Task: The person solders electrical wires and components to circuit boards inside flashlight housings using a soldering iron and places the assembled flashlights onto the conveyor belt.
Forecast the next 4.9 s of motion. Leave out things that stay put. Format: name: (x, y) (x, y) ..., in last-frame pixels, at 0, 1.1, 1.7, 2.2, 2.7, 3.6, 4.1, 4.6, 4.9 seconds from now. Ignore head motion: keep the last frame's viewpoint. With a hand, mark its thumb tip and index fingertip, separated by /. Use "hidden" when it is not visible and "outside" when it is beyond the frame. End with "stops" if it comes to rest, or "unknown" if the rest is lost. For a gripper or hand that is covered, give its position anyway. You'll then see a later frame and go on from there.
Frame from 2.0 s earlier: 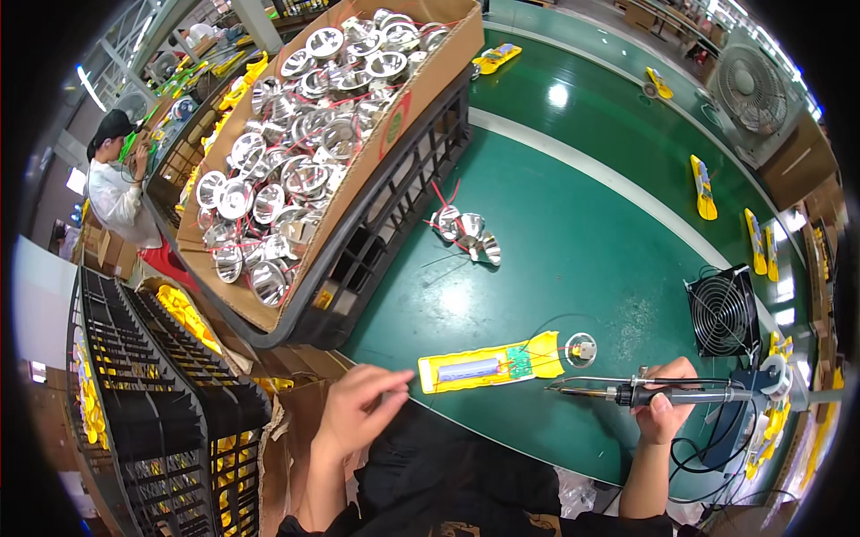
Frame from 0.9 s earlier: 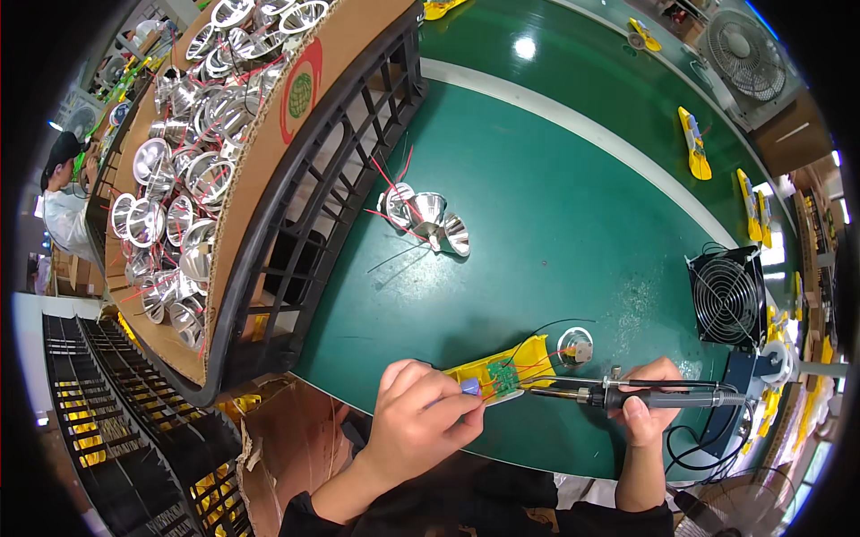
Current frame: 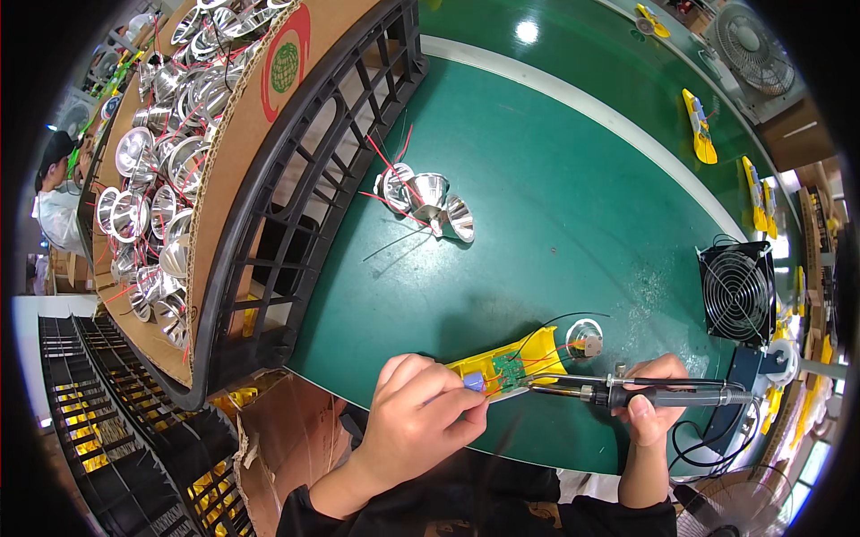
soldering iron: (642, 393) (657, 394) (681, 436) (623, 417) (633, 425) (652, 441) (656, 427) stops
yellow flashlight housing with reflector: (500, 368) (500, 367) (484, 366) outside (546, 24) stops
yellow flashlight housing: (700, 128) (700, 128) (700, 128) (700, 128) (700, 128) (544, 368) (531, 354) (531, 342) (539, 353)
left hand: (474, 403)/(472, 399) (472, 396)/(474, 392) (455, 392)/(454, 350) (572, 13)/outside (646, 83)/(631, 71) (451, 362)/(456, 352) (469, 364)/(472, 355) (498, 388)/(497, 376) (496, 401)/(491, 389)
right hand: (631, 397)/(635, 381) (652, 396)/(653, 378) (681, 438)/(680, 426) (634, 430)/(634, 424) (647, 432)/(643, 429) (657, 438)/(656, 433) (669, 433)/(667, 424) (670, 429)/(668, 427) (668, 422)/(666, 420)

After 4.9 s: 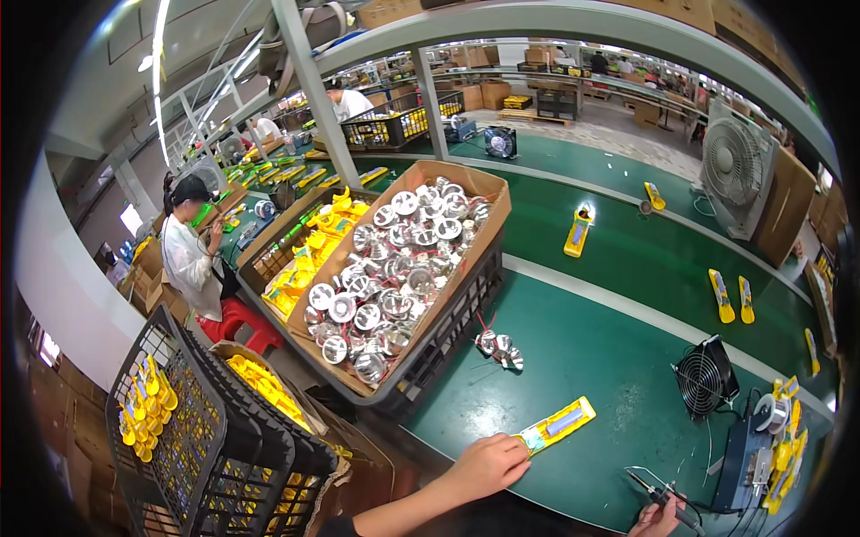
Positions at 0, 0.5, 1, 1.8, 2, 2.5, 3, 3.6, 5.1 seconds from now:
soldering iron: (664, 501) (661, 485) (658, 484) (603, 488) (602, 485) (597, 484) (596, 484) (667, 500) (653, 500)
silver reflector with wires: (512, 358) (512, 358) (486, 424) hidden hidden hidden hidden hidden hidden
silver reflector with wires: (501, 345) (501, 345) (499, 372) stops
left hand: (527, 460)/(525, 453) (489, 371)/(480, 362) (483, 391)/(492, 391) (514, 457)/(512, 454) (517, 457)/(515, 454) (521, 457)/(518, 454) (520, 457)/(516, 454) stops
right hand: (671, 497)/(670, 497) (677, 489)/(671, 490) (673, 479)/(670, 479) (590, 488)/(603, 480) (586, 486)/(601, 478) (584, 487)/(599, 479) (586, 488)/(600, 481) (678, 494)/(671, 495) (659, 497)/(657, 496)

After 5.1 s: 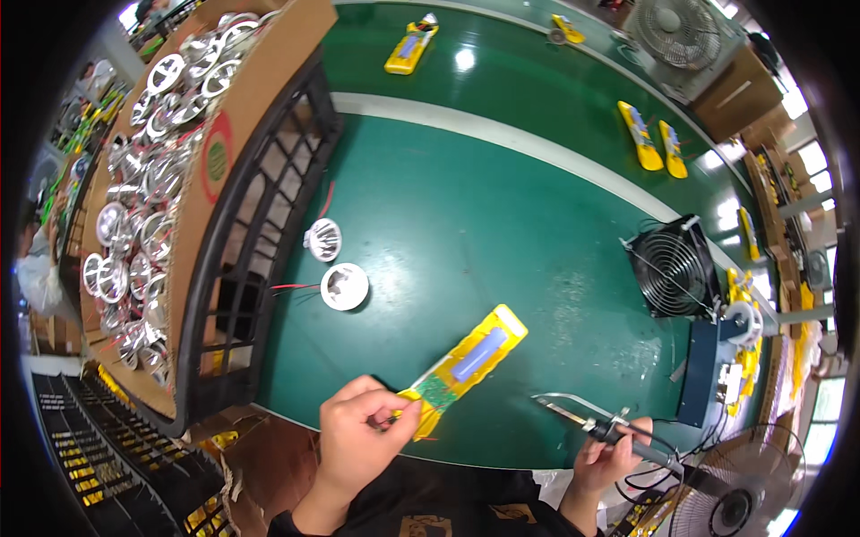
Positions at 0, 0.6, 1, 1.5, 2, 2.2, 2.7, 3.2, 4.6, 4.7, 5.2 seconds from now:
soldering iron: (621, 439) (550, 447) (544, 447) (546, 448) (577, 456) (578, 458) (581, 455) (555, 449) (573, 451) (575, 451) (593, 451)
yellow flashlight housing: (465, 368) (458, 368) (459, 368) (458, 368) (456, 372) (456, 372) (455, 373) (458, 370) (458, 372) (456, 372) (445, 383)
left hand: (412, 406)/(406, 407) (421, 411)/(416, 409) (422, 412)/(415, 411) (422, 410)/(416, 410) (419, 437)/(418, 424) (417, 439)/(419, 430) (411, 436)/(409, 426) (416, 424)/(414, 421) (415, 422)/(411, 421) (415, 420)/(411, 420) (394, 425)/(391, 427)
right hand: (631, 439)/(623, 428) (531, 461)/(552, 432) (530, 462)/(551, 433) (537, 465)/(560, 435) (574, 467)/(586, 444) (574, 468)/(586, 446) (581, 459)/(585, 444) (547, 460)/(564, 435) (570, 466)/(581, 444) (576, 462)/(583, 443) (596, 453)/(597, 438)

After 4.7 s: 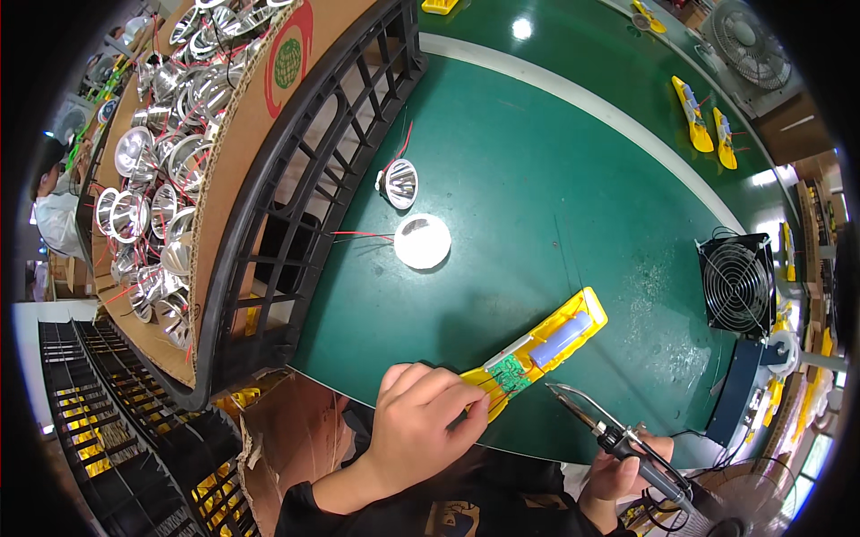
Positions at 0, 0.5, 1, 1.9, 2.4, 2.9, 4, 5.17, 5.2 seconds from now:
soldering iron: (629, 452) (636, 453) (631, 447) (639, 430) (643, 421) (655, 428) (649, 387) (650, 424) (648, 421)
yellow flashlight housing: (535, 353) (512, 359) (506, 315) (561, 13) stops
yellow flashlight housing: (692, 114) (692, 114) (692, 114) (697, 105) (667, 180) (524, 364) (517, 351) stops
silver reflector with wires: (422, 240) (422, 240) (422, 240) (422, 240) (422, 240) (422, 240) (414, 391) hidden hidden
left hand: (475, 399)/(473, 399) (451, 402)/(448, 405) (484, 378)/(464, 331) (675, 134)/(657, 124) (599, 197)/(593, 195) (466, 395)/(481, 380) (372, 316)/(381, 322) (454, 377)/(451, 378) (464, 382)/(459, 381)
right hand: (631, 465)/(635, 444) (640, 456)/(642, 440) (630, 446)/(627, 431) (617, 429)/(610, 426) (647, 425)/(642, 419) (665, 430)/(667, 421) (667, 406)/(667, 393) (644, 436)/(652, 408) (636, 431)/(644, 404)

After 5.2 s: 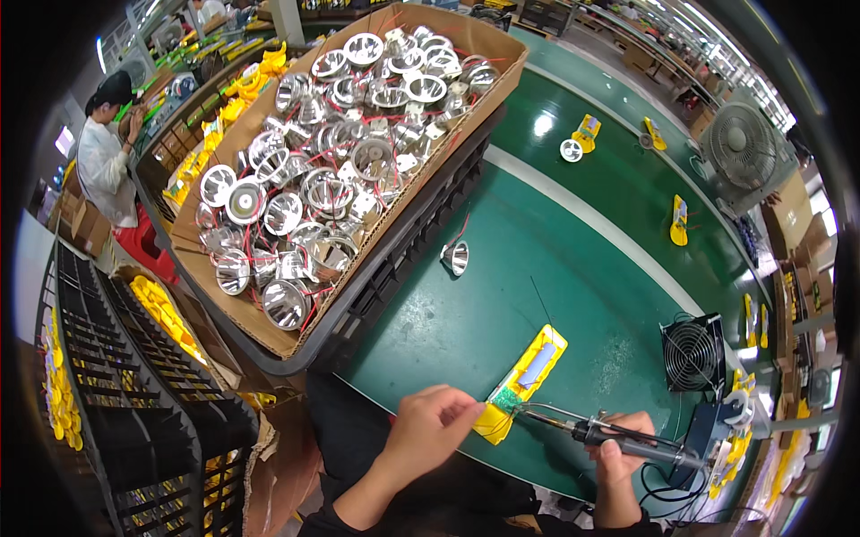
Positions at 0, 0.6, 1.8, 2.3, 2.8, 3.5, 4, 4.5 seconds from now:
soldering iron: (615, 438) (592, 451) stops
left hand: (477, 407)/(472, 407) (495, 416)/(489, 413) (495, 418)/(484, 419) (493, 412)/(484, 412) stops
right hand: (607, 443)/(612, 428) (576, 463)/(595, 441) (578, 465)/(596, 442) (571, 457)/(588, 438) (576, 456)/(593, 436) (579, 458)/(595, 438) (585, 455)/(600, 437) (573, 455)/(587, 438)

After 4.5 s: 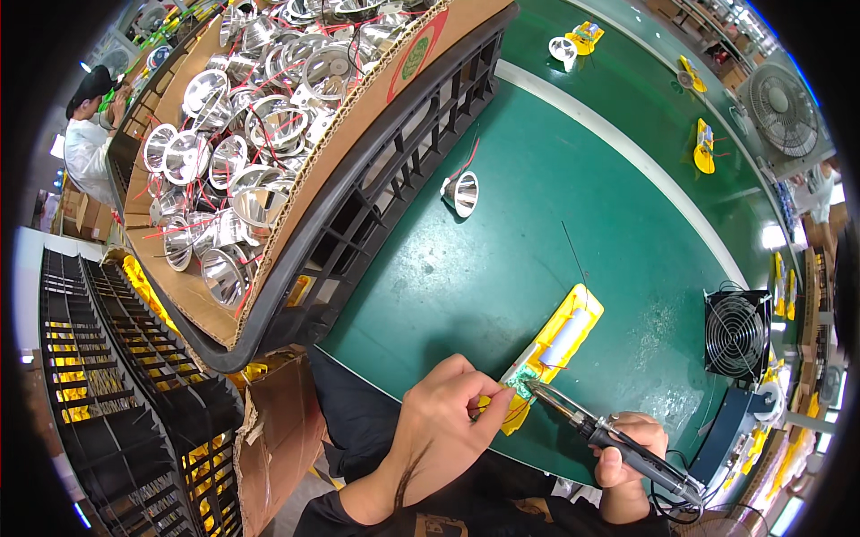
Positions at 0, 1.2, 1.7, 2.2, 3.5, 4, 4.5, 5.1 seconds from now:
soldering iron: (615, 442) (617, 443) (617, 443) (622, 443) (635, 443) (630, 440) (628, 440) (635, 445)
left hand: (506, 393)/(493, 396) (507, 393)/(493, 398) (508, 393)/(494, 397) (507, 392)/(494, 397) (509, 410)/(504, 406) (513, 408)/(507, 406) stops
right hand: (596, 452)/(614, 431) (599, 451)/(618, 430) (601, 454)/(621, 432) (606, 459)/(626, 431) (616, 447)/(631, 429) (617, 445)/(630, 428) (614, 446)/(627, 430) (623, 452)/(638, 432)

